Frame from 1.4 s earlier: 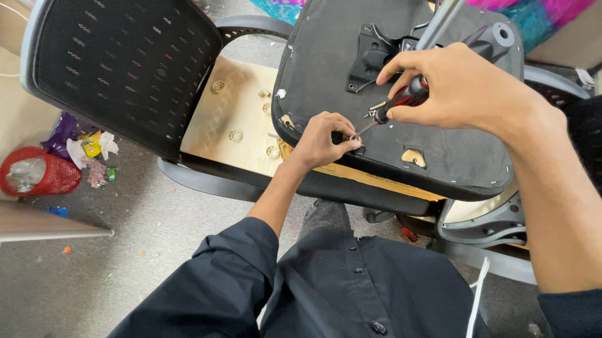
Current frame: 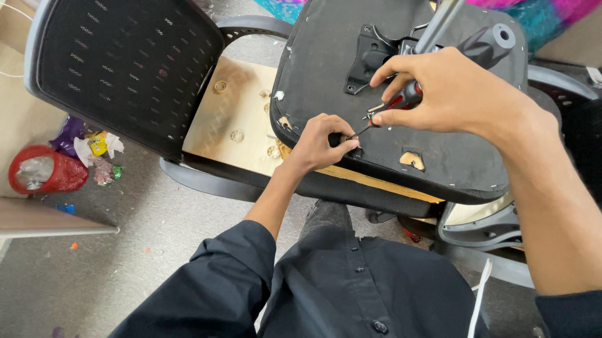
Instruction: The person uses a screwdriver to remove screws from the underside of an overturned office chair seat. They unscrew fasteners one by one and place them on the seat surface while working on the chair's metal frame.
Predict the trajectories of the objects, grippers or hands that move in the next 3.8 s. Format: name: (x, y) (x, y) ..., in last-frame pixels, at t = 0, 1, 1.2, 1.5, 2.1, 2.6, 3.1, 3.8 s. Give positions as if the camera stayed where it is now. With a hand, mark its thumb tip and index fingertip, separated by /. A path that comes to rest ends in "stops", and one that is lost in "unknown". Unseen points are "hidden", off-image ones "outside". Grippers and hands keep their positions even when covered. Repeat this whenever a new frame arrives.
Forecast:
right hand: (378, 120)/(381, 83) (384, 115)/(384, 80) (387, 120)/(381, 82) (381, 101)/(389, 80) (383, 108)/(390, 78) (385, 122)/(383, 78) (389, 116)/(384, 75) (390, 118)/(386, 91)

